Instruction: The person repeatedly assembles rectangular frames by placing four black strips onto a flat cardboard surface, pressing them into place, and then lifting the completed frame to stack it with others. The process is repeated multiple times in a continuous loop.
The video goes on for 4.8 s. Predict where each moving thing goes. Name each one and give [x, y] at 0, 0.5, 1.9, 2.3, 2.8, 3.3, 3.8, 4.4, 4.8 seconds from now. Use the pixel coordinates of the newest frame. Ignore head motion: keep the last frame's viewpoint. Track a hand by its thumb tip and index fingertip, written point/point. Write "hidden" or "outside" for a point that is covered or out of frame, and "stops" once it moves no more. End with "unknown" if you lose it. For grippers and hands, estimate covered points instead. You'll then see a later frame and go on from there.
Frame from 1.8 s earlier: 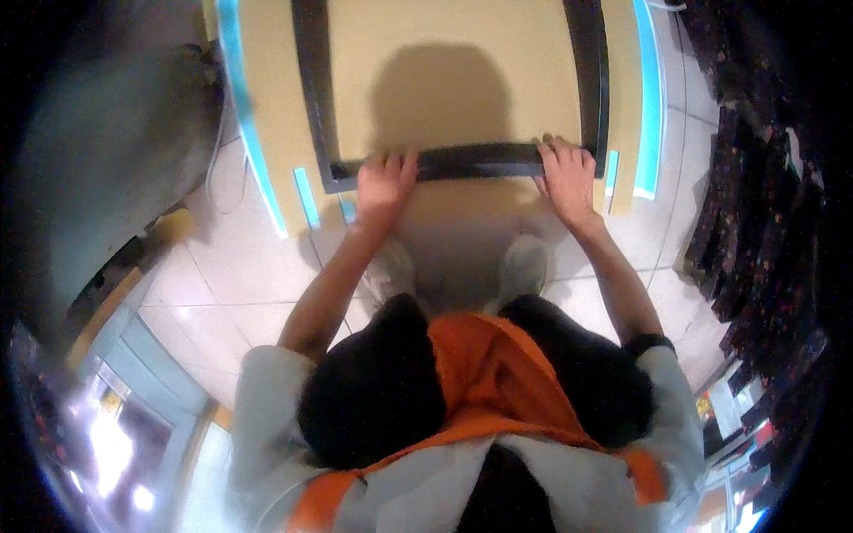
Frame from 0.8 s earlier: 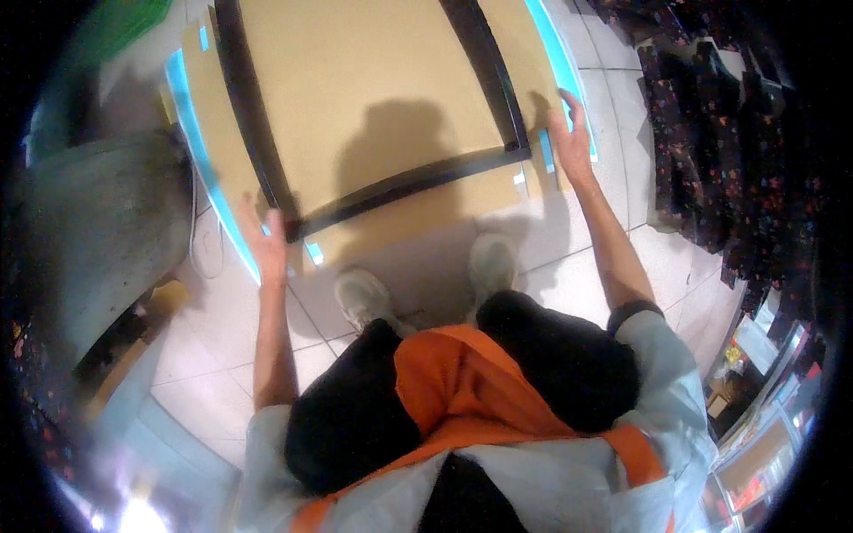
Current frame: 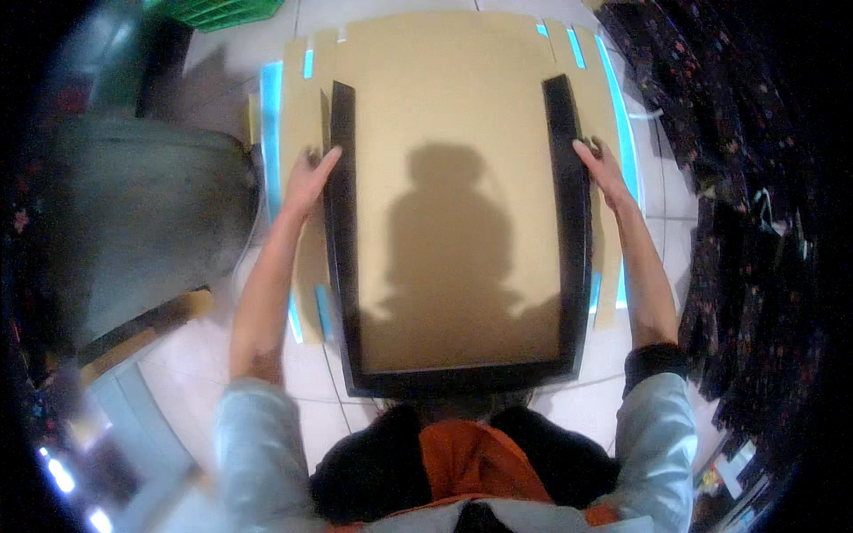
black floral cardboard box tray with brown inside: [453, 213] [456, 225] [455, 268] [455, 276] [454, 280] [453, 276] [456, 275] [473, 226] hidden
left hand: [333, 157]/[310, 154] [343, 152]/[339, 138] [350, 161]/[334, 153] [340, 188]/[336, 177] [383, 190]/[382, 160] [342, 174]/[347, 164] [321, 279]/[304, 259] [354, 361]/[336, 337] unknown
right hand: [579, 149]/[588, 144] [569, 151]/[564, 138] [554, 143]/[569, 140] [580, 160]/[563, 157] [540, 186]/[517, 155] [558, 167]/[547, 154] [606, 254]/[609, 240] [575, 337]/[575, 315] [657, 279]/[645, 251]

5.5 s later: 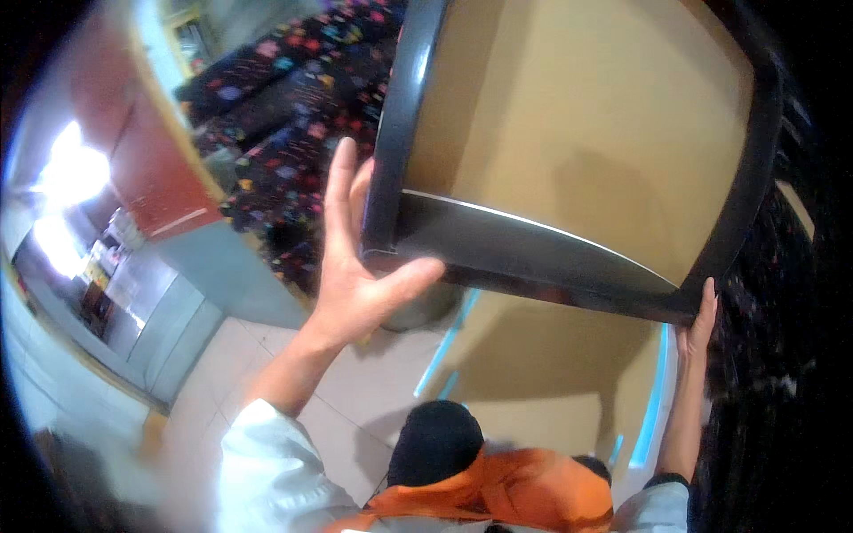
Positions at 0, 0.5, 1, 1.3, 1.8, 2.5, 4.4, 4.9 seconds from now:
black floral cardboard box tray with brown inside: [580, 140] [588, 338] [551, 379] [556, 383] [555, 388] [557, 382] [307, 4] [408, 79]
left hand: [436, 268]/[341, 147] [501, 381]/[483, 350] [481, 433]/[490, 415] [482, 436]/[487, 422] [476, 391]/[470, 383] [488, 424]/[477, 389] [132, 79]/[114, 66] [344, 214]/[345, 188]
right hand: [711, 280]/[703, 267] [650, 414]/[659, 409] [590, 447]/[605, 430] [567, 469]/[576, 449] [572, 469]/[576, 449] [575, 454]/[585, 439] [672, 36]/[625, 15] [647, 272]/[635, 267]

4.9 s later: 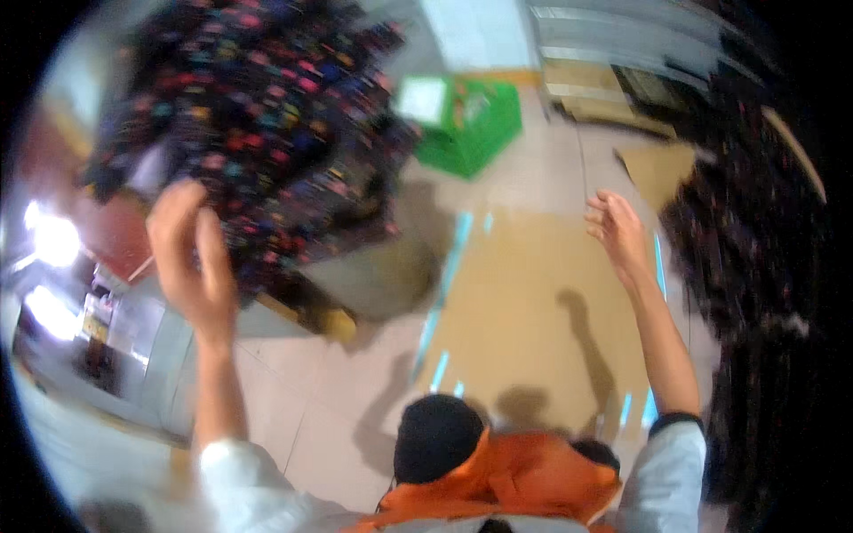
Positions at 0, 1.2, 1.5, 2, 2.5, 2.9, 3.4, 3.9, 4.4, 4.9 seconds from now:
black floral cardboard box tray with brown inside: [540, 320] [545, 322] [546, 314] [542, 346] [542, 344] [545, 331] [548, 327] [546, 345] [538, 343] [541, 351]
left hand: [209, 221]/[201, 196] [442, 319]/[434, 321] [421, 313]/[414, 312] [412, 346]/[412, 344] [438, 325]/[440, 333] [454, 308]/[455, 320] [483, 332]/[482, 311] [435, 379]/[456, 365] [424, 377]/[438, 358] [465, 369]/[465, 362]
right hand: [608, 199]/[594, 195] [643, 367]/[644, 369] [646, 355]/[652, 360] [634, 395]/[643, 385] [648, 368]/[644, 372] [626, 346]/[629, 349] [617, 360]/[629, 339] [631, 410]/[621, 388] [638, 426]/[625, 400] [622, 436]/[615, 408]

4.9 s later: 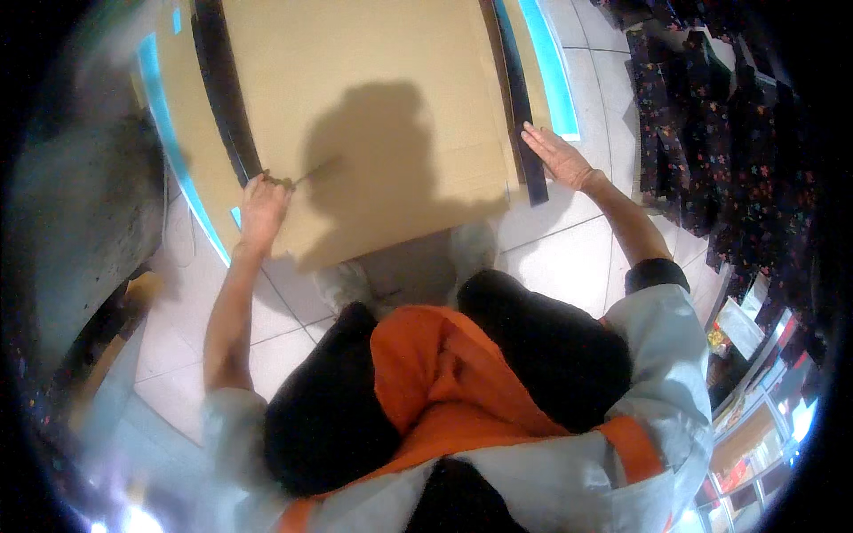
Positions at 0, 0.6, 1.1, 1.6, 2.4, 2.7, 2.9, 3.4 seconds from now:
black floral cardboard box tray with brown inside: [371, 100] [363, 103] [348, 101] [354, 98] [362, 84] [363, 80] [358, 77] [357, 76]
left hand: [287, 192]/[281, 184] [248, 204]/[242, 195] [264, 208]/[258, 201] [266, 204]/[261, 199] [378, 171]/[401, 158] [402, 162]/[437, 151] stops
right hand: [545, 165]/[521, 134] [548, 148]/[519, 120] [522, 128]/[491, 118] [526, 119]/[509, 118] [472, 141]/[460, 134] [465, 141]/[456, 131] [508, 141]/[513, 129] [487, 170]/[481, 153]

